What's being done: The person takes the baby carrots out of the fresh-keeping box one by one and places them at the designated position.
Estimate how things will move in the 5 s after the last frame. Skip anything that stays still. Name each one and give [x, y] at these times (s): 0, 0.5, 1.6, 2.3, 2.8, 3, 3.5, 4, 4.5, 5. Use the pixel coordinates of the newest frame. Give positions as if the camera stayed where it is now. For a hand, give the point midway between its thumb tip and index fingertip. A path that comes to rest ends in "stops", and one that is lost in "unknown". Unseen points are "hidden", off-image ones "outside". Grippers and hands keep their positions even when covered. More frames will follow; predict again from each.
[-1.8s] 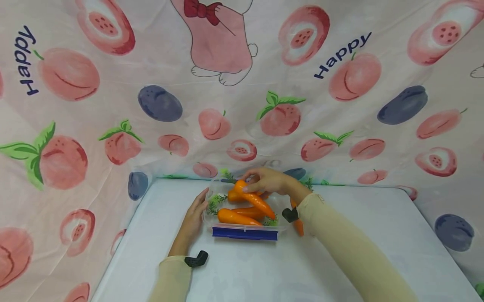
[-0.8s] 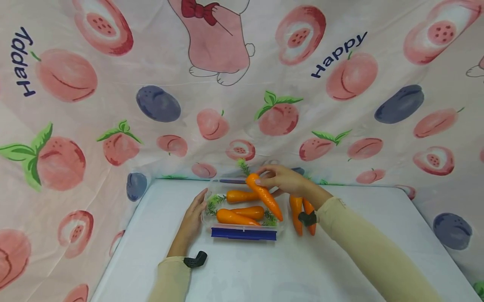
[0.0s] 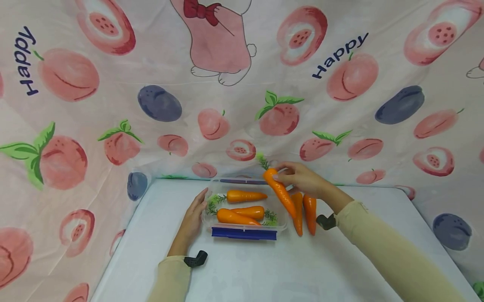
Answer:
orange toy carrot with green leaves: [282, 191] [294, 192] [317, 200] [327, 203] [326, 207] [325, 208] [326, 210] [325, 212] stops
right hand: [273, 174] [287, 174] [316, 182] [327, 185] [326, 189] [326, 191] [327, 194] [325, 197] stops

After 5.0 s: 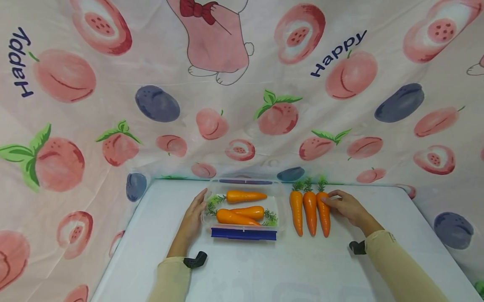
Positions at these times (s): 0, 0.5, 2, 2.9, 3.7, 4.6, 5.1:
right hand: [324, 198] [326, 199] [313, 183] [288, 182] [263, 185] [241, 197] [235, 204]

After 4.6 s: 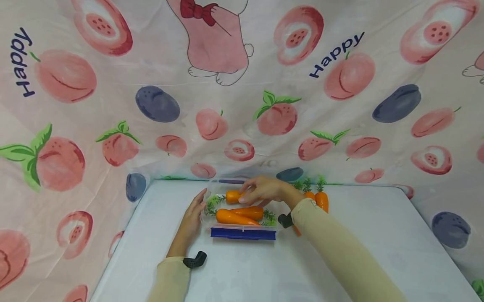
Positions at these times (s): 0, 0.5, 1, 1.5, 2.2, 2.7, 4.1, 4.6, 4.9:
orange toy carrot with green leaves: [235, 218] [235, 218] [235, 219] [235, 220] [236, 219] [236, 219] [241, 219] [248, 216] [253, 213]
right hand: [240, 197] [235, 204] [230, 209] [229, 211] [229, 214] [229, 216] [234, 213] [240, 210] [244, 208]

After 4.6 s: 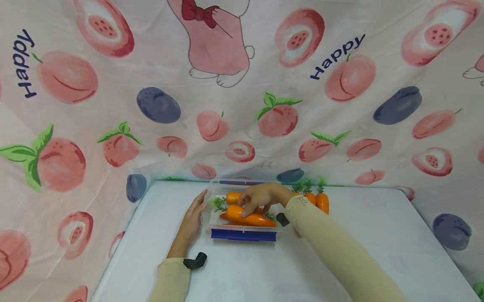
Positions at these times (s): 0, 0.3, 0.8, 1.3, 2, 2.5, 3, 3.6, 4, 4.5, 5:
orange toy carrot with green leaves: [249, 217] [253, 215] [260, 209] [268, 209] [280, 201] [291, 196] [304, 193] [319, 189] [328, 189] [335, 192] [342, 197]
right hand: [241, 211] [245, 209] [252, 203] [260, 202] [272, 192] [285, 184] [299, 180] [317, 176] [328, 175] [337, 179] [344, 185]

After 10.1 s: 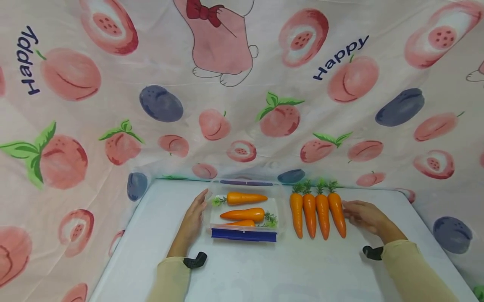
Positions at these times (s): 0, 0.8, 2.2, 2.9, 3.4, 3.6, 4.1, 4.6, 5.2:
right hand: [343, 203] [327, 189] [267, 183] [246, 187] [235, 192] [233, 194] [232, 196] [234, 204] [241, 203]

